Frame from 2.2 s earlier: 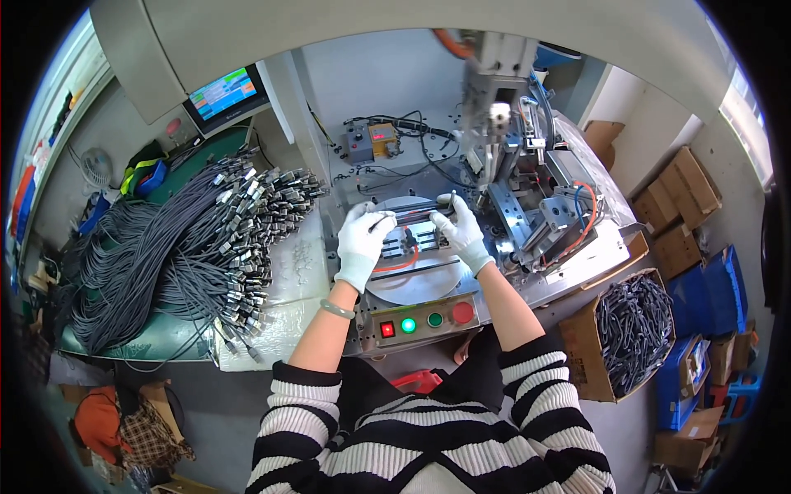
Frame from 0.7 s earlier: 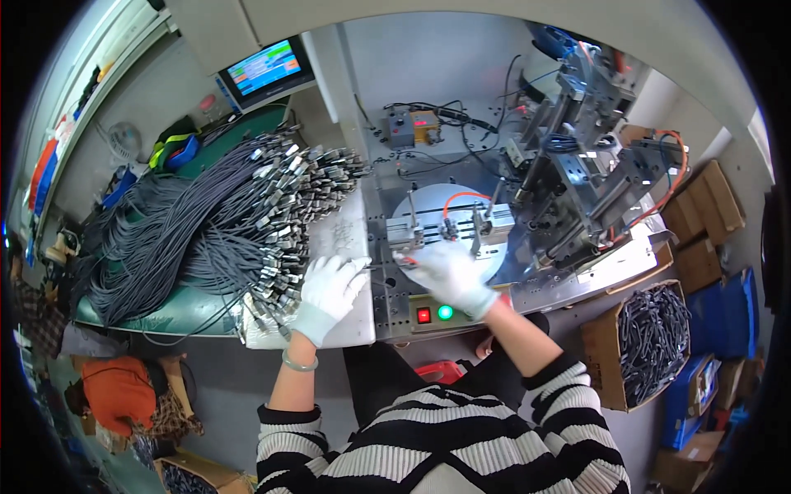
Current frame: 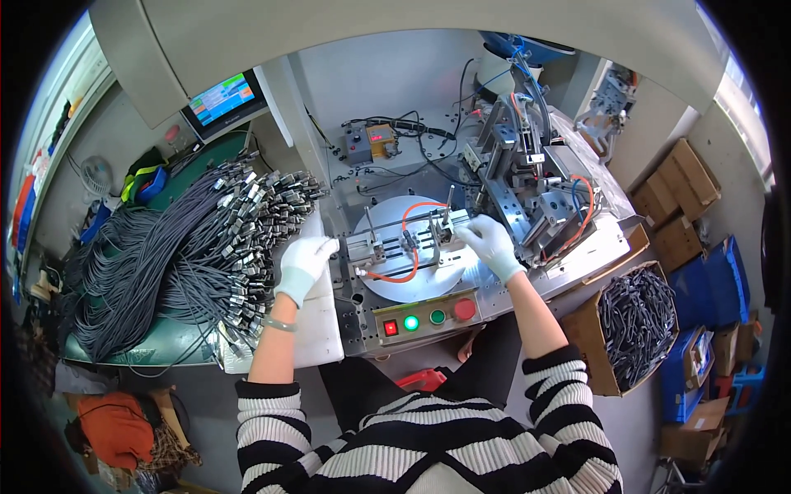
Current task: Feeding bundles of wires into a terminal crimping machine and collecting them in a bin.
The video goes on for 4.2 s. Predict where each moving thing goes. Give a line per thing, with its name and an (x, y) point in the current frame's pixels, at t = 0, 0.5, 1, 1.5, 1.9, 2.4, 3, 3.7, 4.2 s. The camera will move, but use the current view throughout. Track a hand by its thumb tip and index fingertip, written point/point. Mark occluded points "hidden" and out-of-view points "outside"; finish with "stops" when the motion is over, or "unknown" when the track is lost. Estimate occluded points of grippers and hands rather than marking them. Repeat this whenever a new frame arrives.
black cable with metal connectors: (393, 225) (388, 262) (404, 220) (417, 211) (412, 210) hidden hidden hidden hidden
black cable with metal connectors: hidden hidden hidden hidden hidden (316, 289) (363, 270) (391, 247) (398, 313)
left hand: (333, 244)/(332, 249) (339, 276)/(341, 275) (356, 228)/(356, 223) (387, 222)/(391, 216) (388, 220)/(388, 212) (296, 267)/(296, 248) (320, 279)/(319, 268) (349, 261)/(345, 266) (356, 321)/(355, 318)
right hand: (460, 233)/(467, 236) (487, 258)/(490, 259) (474, 262)/(477, 258) (434, 218)/(444, 200) (436, 215)/(444, 198) (329, 292)/(328, 281) (416, 262)/(419, 261) (462, 235)/(467, 235) (489, 326)/(499, 320)

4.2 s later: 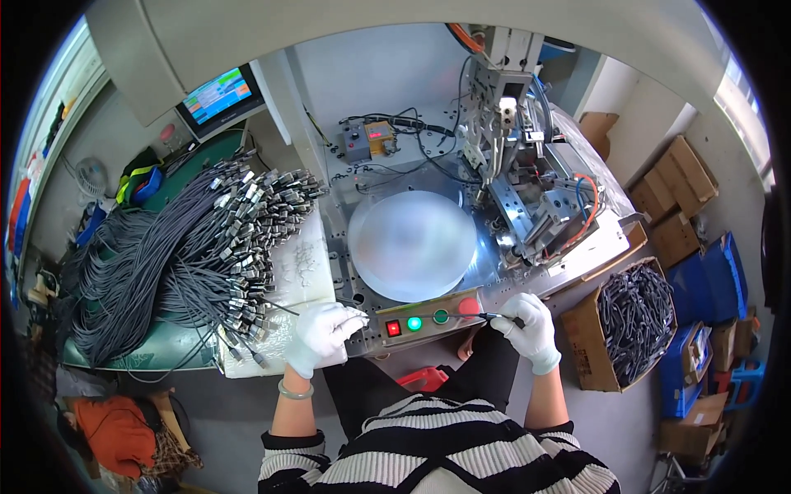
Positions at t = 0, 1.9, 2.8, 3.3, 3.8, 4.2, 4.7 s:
black cable with metal connectors: (402, 314) (403, 315) (399, 222) (388, 290) (376, 272) (417, 218) (411, 210)
left hand: (360, 322)/(358, 320) (362, 326)/(364, 320) (354, 237)/(347, 241) (358, 270)/(355, 276) (335, 282)/(336, 283) (383, 226)/(384, 221) (384, 221)/(386, 215)
right hand: (493, 326)/(503, 320) (493, 320)/(500, 315) (459, 213)/(463, 213) (487, 252)/(491, 254) (508, 272)/(509, 274) (472, 249)/(474, 233) (433, 213)/(435, 198)

